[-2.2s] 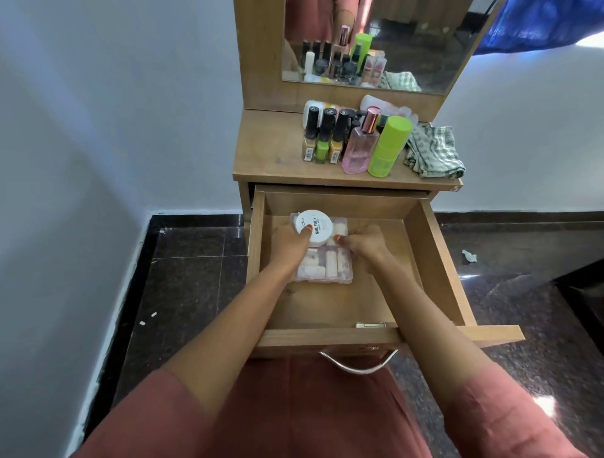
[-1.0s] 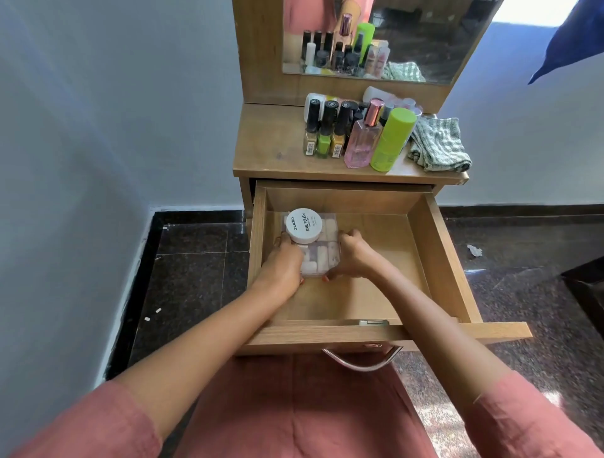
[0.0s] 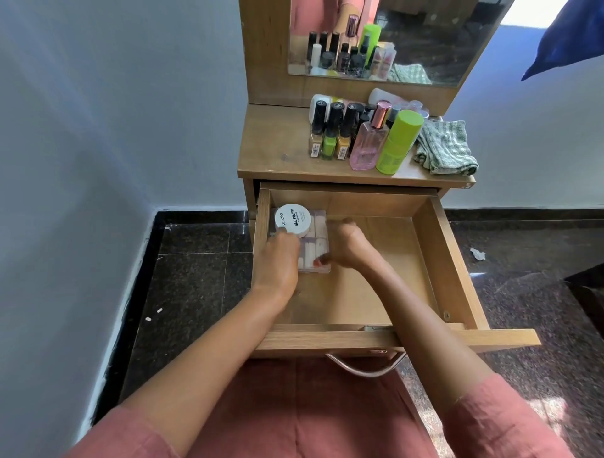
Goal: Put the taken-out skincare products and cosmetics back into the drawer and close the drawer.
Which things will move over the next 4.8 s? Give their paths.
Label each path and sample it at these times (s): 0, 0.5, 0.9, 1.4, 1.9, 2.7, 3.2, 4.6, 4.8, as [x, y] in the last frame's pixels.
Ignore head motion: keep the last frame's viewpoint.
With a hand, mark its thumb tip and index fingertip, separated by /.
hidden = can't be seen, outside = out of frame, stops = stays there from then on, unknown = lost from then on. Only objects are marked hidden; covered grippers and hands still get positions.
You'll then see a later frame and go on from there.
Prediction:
pink perfume bottle: [369, 142] [369, 142] [369, 142] [369, 142] [373, 141] [389, 184] [388, 216] [399, 211] [399, 211]
lime green bottle: [399, 142] [399, 142] [399, 142] [399, 142] [399, 142] [416, 185] [411, 218] [419, 212] [420, 211]
left hand: [285, 246]/[289, 241] [285, 229]/[286, 216] [285, 227]/[286, 212] [298, 217]/[302, 207] [368, 143]/[370, 107] [408, 181]/[396, 169] [396, 218]/[397, 205] [389, 217]/[386, 205] [386, 219]/[384, 213]
right hand: [310, 264]/[322, 231] [304, 231]/[298, 222] [306, 226]/[293, 220] [326, 218]/[323, 206] [392, 140]/[421, 110] [407, 186]/[426, 158] [412, 221]/[418, 200] [424, 218]/[436, 196] [425, 217]/[438, 196]

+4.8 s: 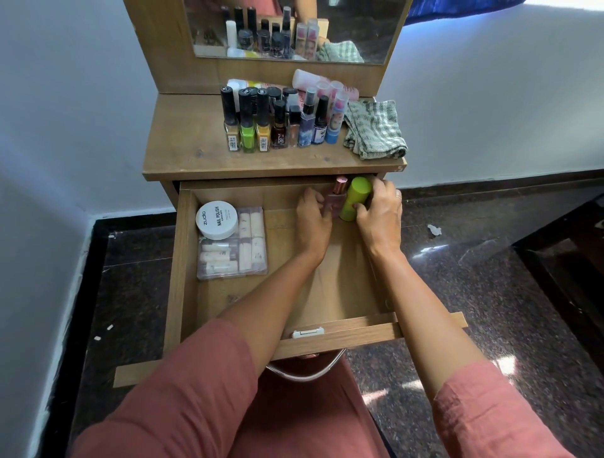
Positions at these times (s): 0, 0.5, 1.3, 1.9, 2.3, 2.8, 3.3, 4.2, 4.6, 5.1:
pink perfume bottle: [336, 199] [335, 197] [311, 204] stops
lime green bottle: [355, 198] [355, 197] [321, 207] stops
beige nail polish with black cap: [231, 124] [231, 124] [231, 124] [229, 126] [227, 154] [293, 209] [302, 207] [284, 205] stops
green nail polish with black cap: [247, 125] [247, 125] [247, 125] [243, 126] [245, 155] [306, 207] [314, 208] [299, 203] stops
left hand: [323, 209]/[321, 202] [322, 208]/[326, 207] [213, 96]/[213, 72] [225, 103]/[228, 88] [231, 127]/[235, 112] [298, 195]/[301, 187] [306, 193]/[307, 184] [264, 124]/[266, 112] [255, 99]/[257, 68] [258, 106]/[267, 90]
right hand: [362, 204]/[372, 181] [361, 203]/[372, 178] [260, 109]/[256, 89] [252, 97]/[236, 84] [256, 125]/[243, 112] [318, 188]/[307, 178] [326, 194]/[316, 186] [292, 117]/[283, 112] [289, 104]/[276, 93] [292, 110]/[275, 103]

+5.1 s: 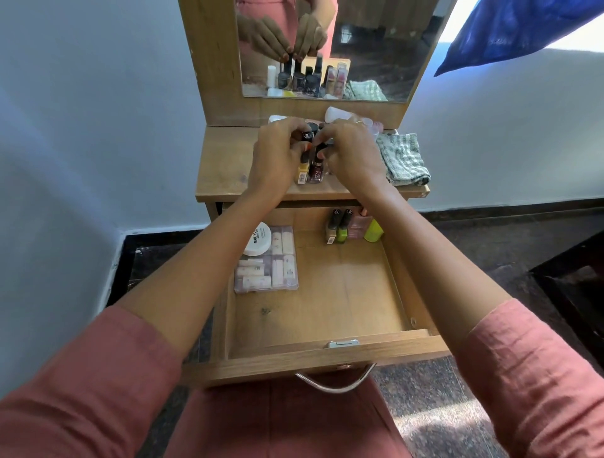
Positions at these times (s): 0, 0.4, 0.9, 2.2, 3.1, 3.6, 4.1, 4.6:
yellow nail polish with black cap: [304, 164] [312, 195] [319, 230] [325, 217] [323, 230] stops
dark red nail polish with black cap: [317, 166] [327, 199] [331, 235] [314, 247] [311, 229] stops
left hand: [302, 141]/[310, 128] [317, 172]/[322, 156] [319, 216]/[323, 204] [312, 244]/[313, 239] [306, 237]/[309, 229] [306, 216]/[313, 208] [354, 145]/[359, 126] [360, 126]/[358, 121]
right hand: [331, 144]/[316, 138] [338, 180]/[324, 170] [340, 222]/[329, 213] [323, 241]/[315, 230] [329, 240]/[323, 234] [334, 232]/[327, 225] [386, 142]/[376, 135] [374, 141]/[371, 124]

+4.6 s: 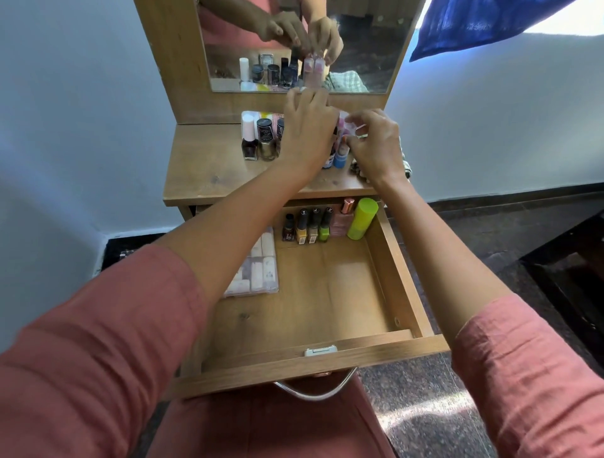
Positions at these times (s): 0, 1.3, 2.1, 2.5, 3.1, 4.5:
black bottle with white label: [330, 154] [328, 236] [327, 243] stops
lip balm tube with blue cap: [343, 148] [341, 229] [339, 237] stops
lip balm tube with yellow cap: hidden [327, 137] [327, 137] [327, 137] hidden [363, 198]
lip balm tube with red cap: hidden [338, 134] [338, 134] [338, 134] hidden [376, 192]
left hand: [334, 120]/[333, 114] [325, 217]/[332, 213] [327, 230]/[331, 223] [328, 231]/[331, 219] [344, 120]/[347, 115] [375, 176]/[371, 169]
right hand: [351, 135]/[347, 117] [345, 229]/[340, 216] [349, 235]/[341, 223] [346, 237]/[341, 219] [358, 145]/[348, 139] [384, 173]/[377, 162]

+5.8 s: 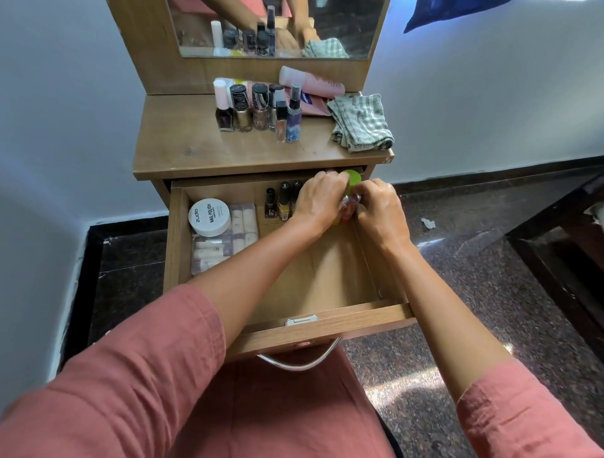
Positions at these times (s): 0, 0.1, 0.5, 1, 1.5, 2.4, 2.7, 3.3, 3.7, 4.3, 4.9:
small peach bottle with black cap: [281, 123] [281, 123] [281, 123] [281, 123] [281, 123] [282, 125] [300, 144] [343, 218] [346, 222] [348, 222] [343, 218]
blue spray bottle: [293, 118] [293, 118] [293, 118] [293, 118] [293, 118] [295, 122] [316, 137] [356, 214] [355, 217] [356, 217] [349, 222]
left hand: [343, 195]/[341, 185] [338, 194]/[340, 182] [307, 208]/[310, 188] [315, 204]/[313, 198] [317, 203]/[316, 191] [281, 111]/[287, 101] [300, 128]/[302, 108] [349, 210]/[350, 200] [346, 215]/[349, 202] [347, 209]/[351, 199] [296, 132]/[296, 117]
right hand: [360, 205]/[357, 196] [359, 204]/[357, 192] [333, 205]/[321, 189] [338, 205]/[325, 198] [334, 204]/[326, 192] [306, 102]/[296, 89] [322, 116]/[318, 96] [366, 201]/[358, 190] [361, 210]/[355, 202] [362, 212]/[357, 199] [313, 142]/[310, 131]

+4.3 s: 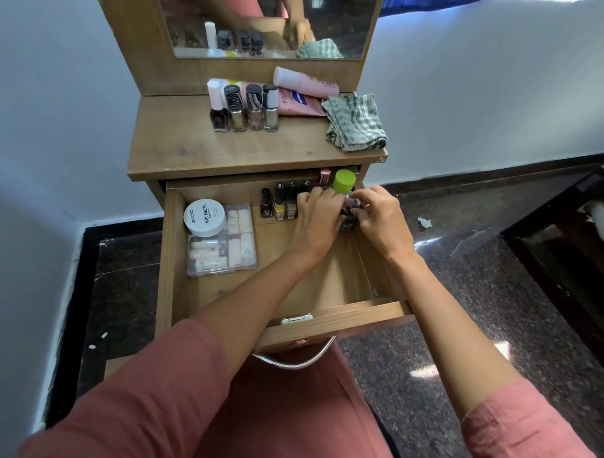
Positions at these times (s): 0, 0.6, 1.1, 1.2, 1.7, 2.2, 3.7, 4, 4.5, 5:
rose glitter nail polish: [255, 110] [255, 110] [255, 110] [255, 111] [270, 130] [278, 179] [280, 217] stops
silver nail polish: [271, 110] [271, 110] [267, 110] [268, 110] [286, 128] [291, 188] [293, 215] stops
dark nail polish with white cap: [218, 110] [218, 110] [218, 110] [218, 110] [218, 110] [218, 110] [218, 110] [218, 110] [221, 115] [242, 158]
gold nail polish with black cap: [236, 110] [236, 110] [236, 110] [236, 110] [236, 110] [236, 110] [236, 110] [236, 110] [236, 116] [260, 163]
left hand: [341, 209]/[345, 199] [289, 132]/[290, 117] [244, 85]/[253, 79] [246, 85]/[253, 85] [263, 100]/[272, 97] [284, 167]/[282, 156] [250, 157]/[253, 142] [201, 101]/[202, 67] [208, 91]/[220, 86] [235, 136]/[240, 120]
right hand: [357, 211]/[351, 198] [306, 142]/[304, 131] [273, 100]/[260, 77] [275, 104]/[260, 84] [290, 124]/[281, 102] [296, 184]/[289, 163] [283, 152]/[274, 145] [246, 105]/[237, 78] [236, 112]/[231, 94] [258, 155]/[254, 131]

